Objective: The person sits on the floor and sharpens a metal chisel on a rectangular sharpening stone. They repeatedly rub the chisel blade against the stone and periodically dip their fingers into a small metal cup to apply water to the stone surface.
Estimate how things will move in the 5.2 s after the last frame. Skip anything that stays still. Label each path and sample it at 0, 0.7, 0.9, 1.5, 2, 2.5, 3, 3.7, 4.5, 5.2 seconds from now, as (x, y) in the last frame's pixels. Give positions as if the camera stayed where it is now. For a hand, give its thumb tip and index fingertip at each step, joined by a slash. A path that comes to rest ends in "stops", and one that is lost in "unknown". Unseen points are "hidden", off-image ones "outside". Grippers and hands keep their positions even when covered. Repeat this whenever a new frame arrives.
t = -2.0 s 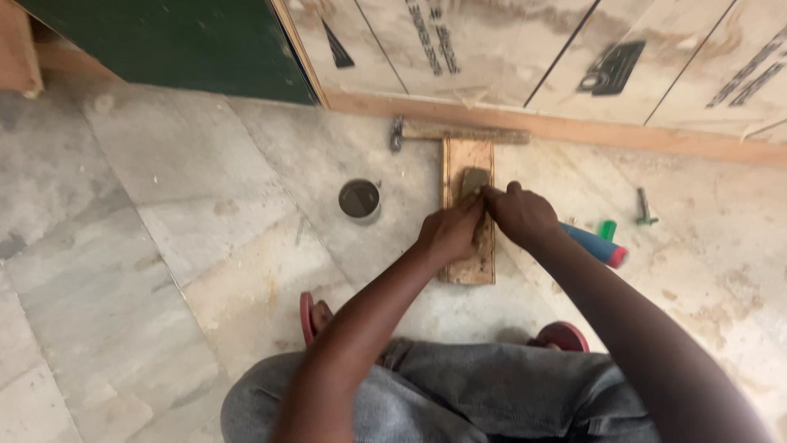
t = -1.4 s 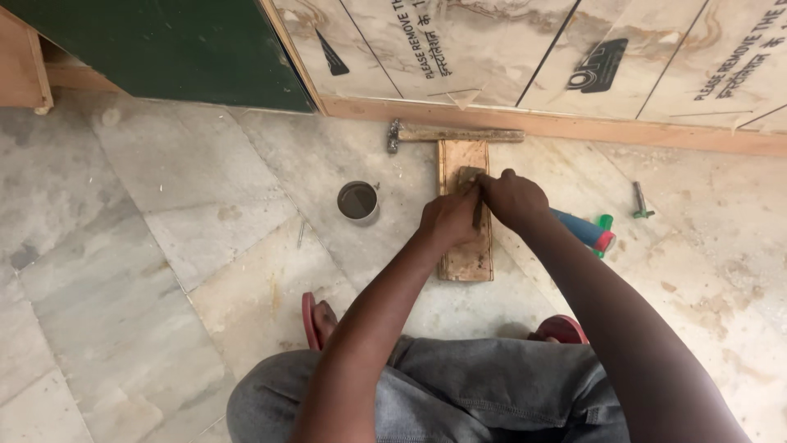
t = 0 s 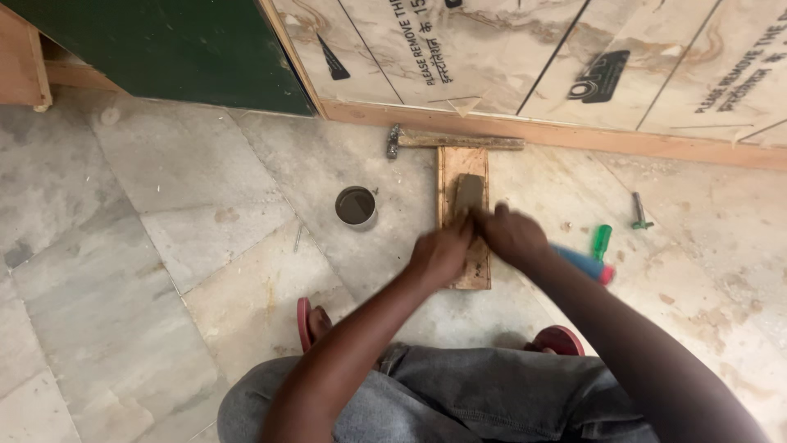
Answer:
chisel with blue and red handle: (541, 245) (535, 220) (544, 276) (539, 252) (540, 253) (465, 207) (424, 202) (505, 236) (569, 252) (543, 249)
left hand: (465, 251)/(465, 216) (470, 233)/(472, 193) (461, 289)/(469, 238) (466, 271)/(467, 225) (465, 264)/(467, 220) (434, 314)/(422, 291) (462, 304)/(451, 278) (460, 297)/(451, 273) (445, 282)/(436, 255) (447, 273)/(442, 251)
right hand: (485, 229)/(477, 208) (486, 200)/(479, 185) (487, 253)/(475, 231) (484, 233)/(471, 214) (486, 236)/(475, 218) (413, 205)/(413, 182) (371, 208)/(374, 196) (476, 237)/(478, 207) (524, 230)/(520, 203) (513, 239)/(521, 209)

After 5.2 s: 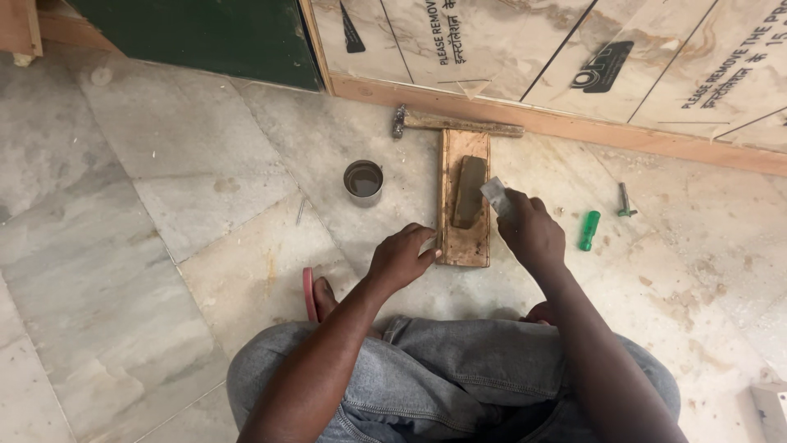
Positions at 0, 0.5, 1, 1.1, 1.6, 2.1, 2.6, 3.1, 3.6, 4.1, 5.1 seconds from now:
chisel with blue and red handle: (529, 231) (541, 238) (545, 220) (543, 201) stops
left hand: (439, 253)/(433, 233) (466, 267)/(466, 221) (477, 241)/(480, 189) (477, 224)/(481, 174) (475, 231)/(478, 181) (476, 227)/(480, 186) (477, 224)/(482, 177) (476, 215)/(484, 171) (476, 222)/(483, 176) stops
right hand: (502, 222)/(510, 194) (494, 216)/(487, 201) (490, 199)/(484, 192) (487, 181)/(485, 177) stops

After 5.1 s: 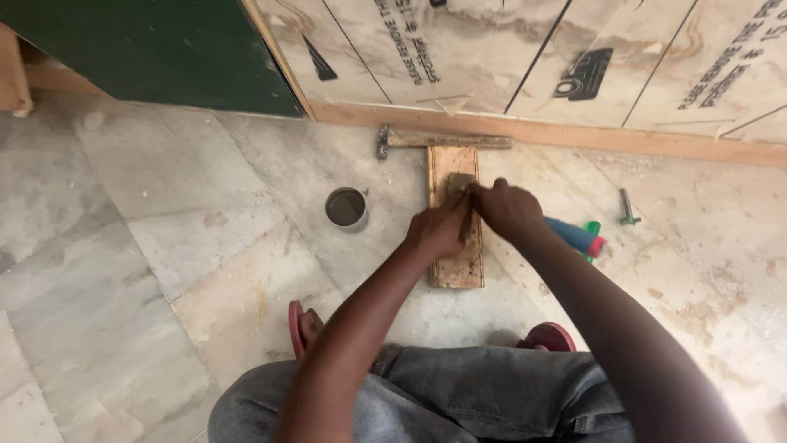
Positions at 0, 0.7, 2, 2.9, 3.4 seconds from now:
chisel with blue and red handle: (532, 218) (538, 224) (532, 231) (532, 258) (536, 257)
left hand: (462, 233)/(466, 192) (461, 243)/(468, 199) (475, 253)/(464, 195) (473, 289)/(459, 224) (480, 288)/(457, 227)
right hand: (478, 200)/(472, 188) (478, 203)/(475, 195) (474, 211)/(471, 197) (470, 242)/(462, 222) (474, 240)/(469, 221)

